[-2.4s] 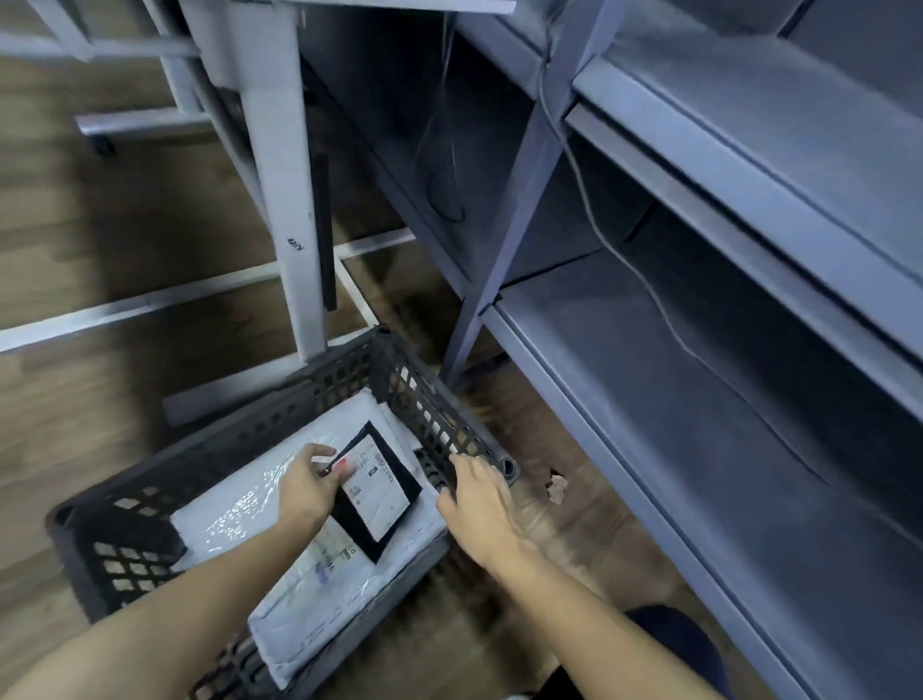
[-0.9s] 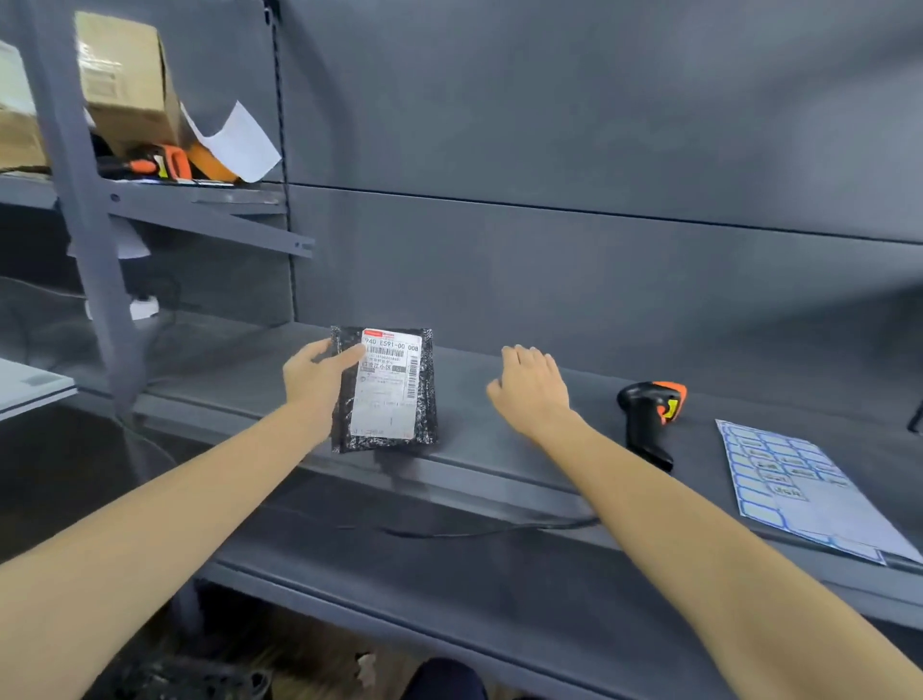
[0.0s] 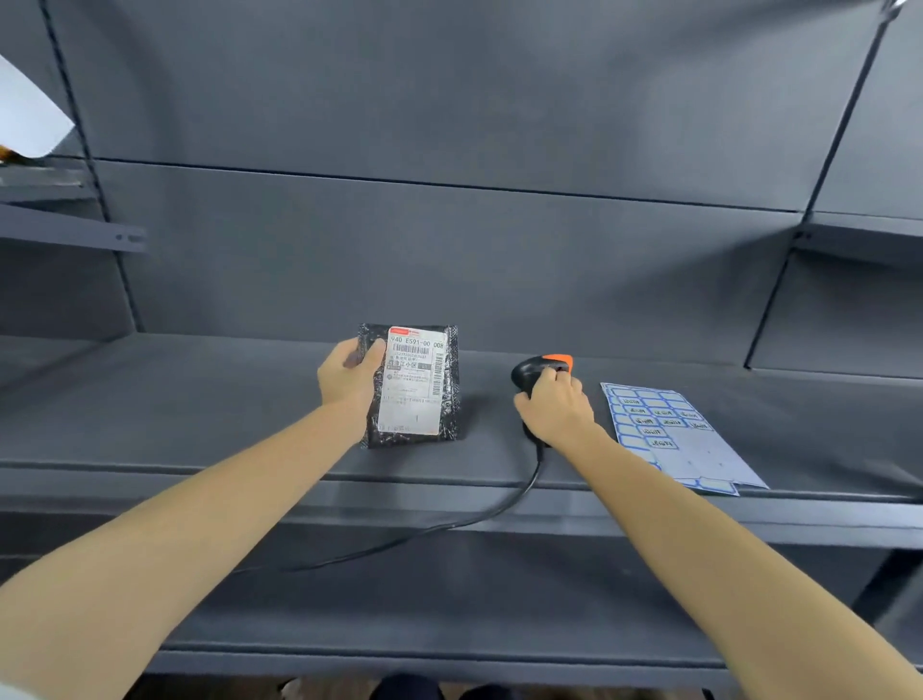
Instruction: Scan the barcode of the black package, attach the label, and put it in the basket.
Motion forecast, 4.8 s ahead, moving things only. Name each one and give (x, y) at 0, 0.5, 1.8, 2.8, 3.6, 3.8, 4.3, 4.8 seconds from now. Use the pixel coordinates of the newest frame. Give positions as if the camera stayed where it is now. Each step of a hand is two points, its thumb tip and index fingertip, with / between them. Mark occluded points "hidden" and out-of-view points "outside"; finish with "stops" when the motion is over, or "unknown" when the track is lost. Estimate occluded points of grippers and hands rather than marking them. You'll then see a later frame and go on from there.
black package: (412, 384) (420, 385) (421, 382) (443, 411) (444, 432) stops
black and orange barcode scanner: (538, 390) (540, 384) (464, 372) (530, 378) (554, 387) stops
partly used sheet of blue-edged labels: (681, 433) (681, 433) (681, 433) (681, 433) (681, 433) (680, 436) (663, 381) (492, 363)
small blue-edged label: (662, 443) (662, 443) (662, 443) (662, 443) (662, 443) (662, 443) (648, 401) (487, 390)
small blue-edged label: (653, 432) (653, 432) (653, 432) (653, 432) (653, 432) (653, 432) (569, 404) (474, 372)
left hand: (377, 344)/(373, 340) (386, 354)/(385, 346) (398, 352)/(407, 346) (421, 380)/(408, 380) (420, 397)/(408, 378) (417, 398)/(406, 381) (438, 382)/(426, 367) (480, 351)/(486, 354)
right hand: (525, 393)/(548, 380) (514, 387)/(534, 386) (454, 379)/(453, 393) (514, 384)/(545, 389) (660, 440)/(705, 433) (660, 438)/(707, 432) (650, 390)/(663, 380) (487, 366)/(485, 357)

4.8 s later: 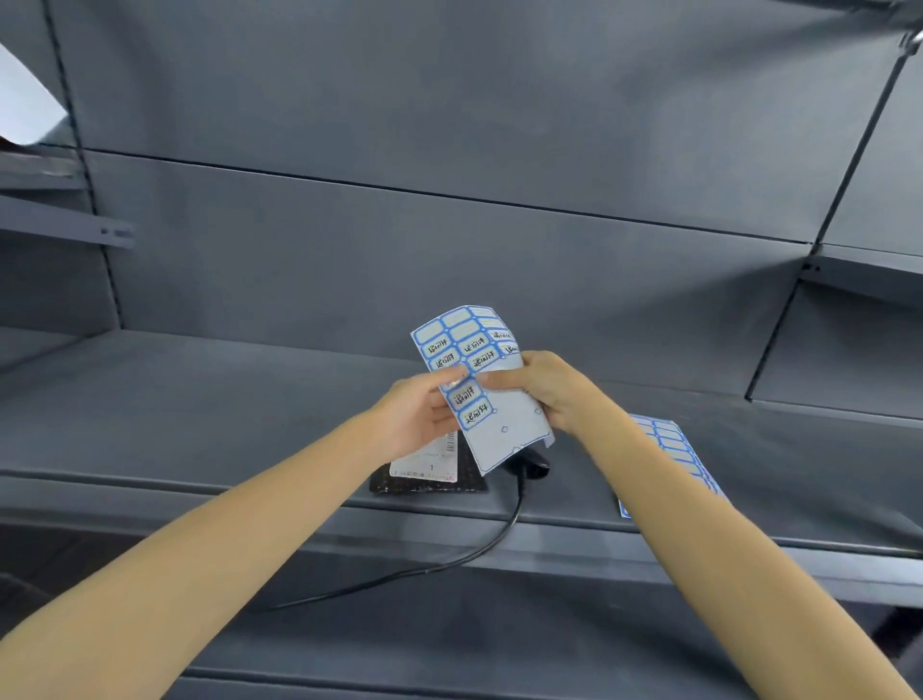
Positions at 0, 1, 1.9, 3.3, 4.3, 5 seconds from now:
partly used sheet of blue-edged labels: (482, 385) (423, 350) (421, 365) (356, 394) (489, 372) (658, 464)
small blue-edged label: (475, 414) (440, 395) (431, 398) (444, 445) stops
small blue-edged label: (463, 394) (417, 370) (419, 380) (326, 373) (453, 349) (639, 464)
left hand: (470, 372)/(477, 374) (430, 374)/(432, 363) (420, 379)/(419, 366) (326, 360)/(336, 351) (439, 347)/(443, 363) (426, 441)/(382, 423)
right hand: (477, 388)/(476, 377) (448, 382)/(456, 371) (446, 390)/(440, 384) (454, 443)/(453, 435) (508, 332)/(500, 334) (676, 454)/(713, 430)

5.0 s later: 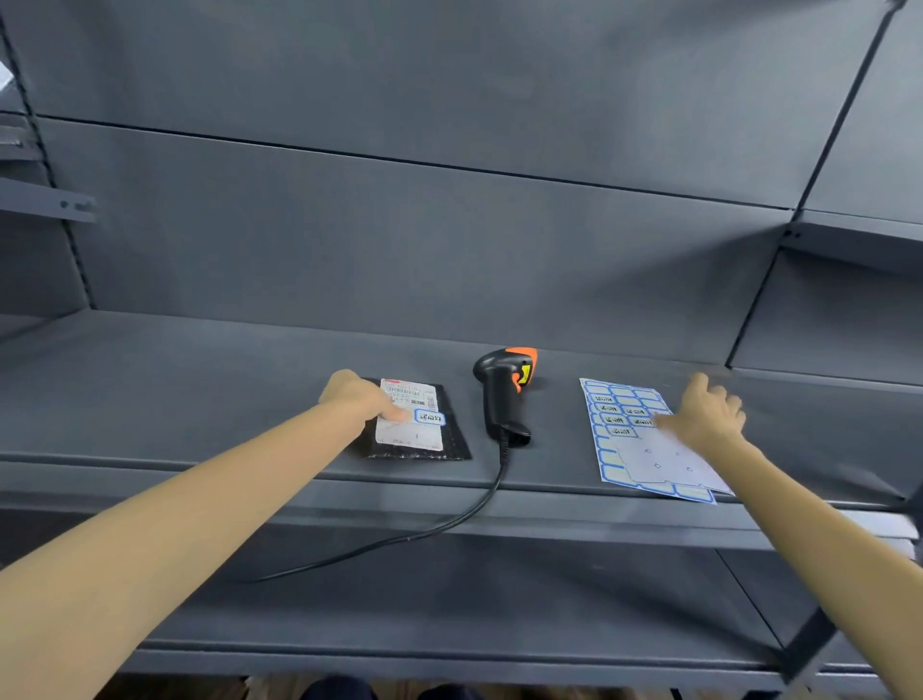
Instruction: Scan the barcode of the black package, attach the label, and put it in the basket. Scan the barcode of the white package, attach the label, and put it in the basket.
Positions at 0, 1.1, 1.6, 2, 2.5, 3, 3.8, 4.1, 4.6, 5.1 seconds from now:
black package: (412, 419) (762, 529) outside outside outside outside outside outside hidden hidden
small blue-edged label: (430, 417) (780, 524) outside outside hidden hidden hidden hidden hidden hidden
left hand: (408, 414)/(364, 397) (716, 500)/(691, 458) outside/(754, 669) outside outside outside outside/(740, 658) (786, 588)/(784, 535) (536, 415)/(529, 381) (144, 452)/(133, 411)
right hand: (656, 420)/(693, 396) (858, 489)/(867, 444) outside outside outside outside outside (869, 583)/(896, 551) (618, 405)/(632, 382) (254, 419)/(263, 377)

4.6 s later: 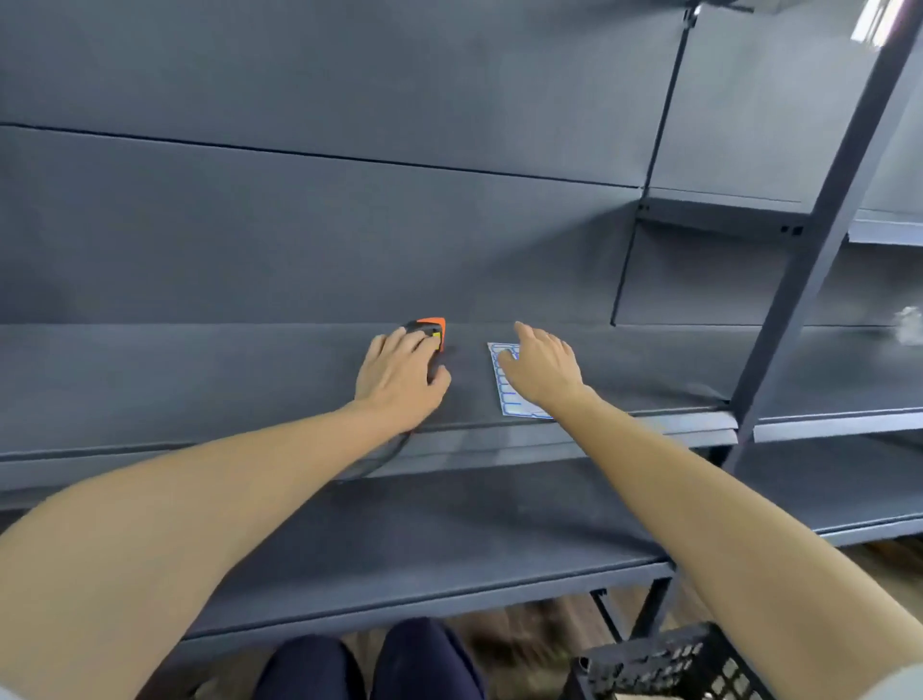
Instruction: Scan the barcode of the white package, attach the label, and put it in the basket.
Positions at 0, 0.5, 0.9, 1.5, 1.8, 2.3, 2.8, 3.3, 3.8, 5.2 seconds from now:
white padded package: hidden outside outside outside outside outside outside outside outside (128, 271)
left hand: (441, 363)/(434, 338) (65, 429)/(47, 396) outside outside outside outside outside outside outside outside
right hand: (508, 350)/(520, 332) (177, 392)/(182, 356) outside outside outside outside outside outside outside (223, 248)/(233, 265)

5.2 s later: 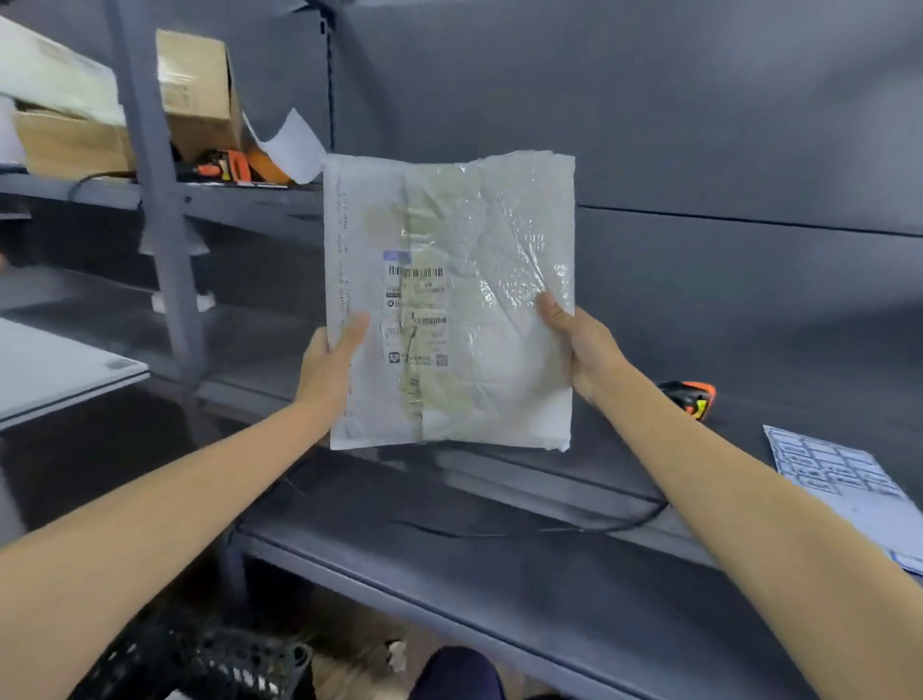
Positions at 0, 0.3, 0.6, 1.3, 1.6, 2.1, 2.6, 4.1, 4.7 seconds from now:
black and orange barcode scanner: (687, 403) (687, 403) (687, 408) (705, 395) (626, 334) (563, 321) (571, 324) (695, 411) (695, 411)
white padded package: (450, 300) (534, 297) (536, 311) (542, 323) (538, 328) (542, 325) (542, 323) (543, 404) (543, 404)
left hand: (363, 311)/(354, 324) (454, 323)/(449, 333) (465, 322)/(458, 333) (476, 343)/(462, 333) (476, 346)/(467, 336) (477, 349)/(467, 338) (478, 347)/(469, 338) (465, 379)/(442, 354) (494, 369)/(480, 353)
right hand: (535, 293)/(531, 306) (628, 292)/(621, 307) (693, 373)/(690, 386) (667, 393)/(677, 403) (597, 345)/(597, 351) (545, 332)/(544, 341) (552, 327)/(548, 339) (870, 470)/(886, 470) (862, 504)/(902, 514)

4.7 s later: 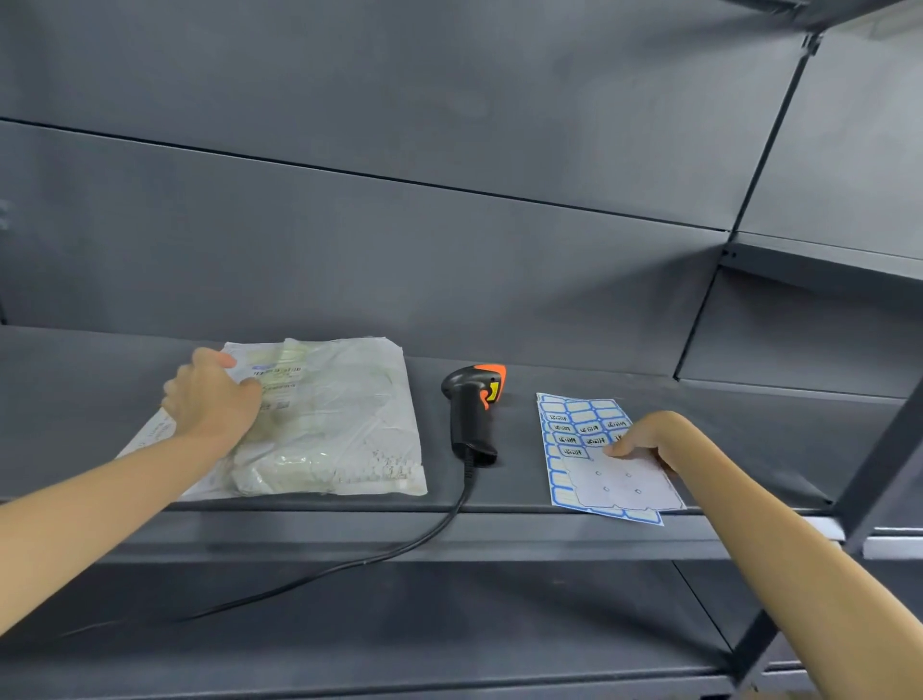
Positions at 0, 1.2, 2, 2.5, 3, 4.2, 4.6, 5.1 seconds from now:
partly used sheet of blue-edged labels: (606, 455) (293, 380) (255, 329) (248, 341) (180, 371) (154, 402) (250, 357) (574, 409)
small blue-edged label: (573, 452) (272, 364) (285, 367) (272, 366) (338, 353) (297, 400) (302, 396) (307, 392)
left hand: (242, 384)/(221, 365) (272, 349)/(264, 343) (279, 352)/(287, 334) (257, 360)/(262, 341) (128, 356)/(144, 347) (107, 374)/(124, 365) (219, 330)/(227, 316) (250, 395)/(186, 379)
right hand: (606, 456)/(631, 457) (311, 339)/(333, 319) (298, 352)/(303, 350) (292, 356)/(290, 359) (350, 348)/(353, 353) (355, 388)/(286, 400) (318, 286)/(308, 316) (599, 385)/(591, 388)

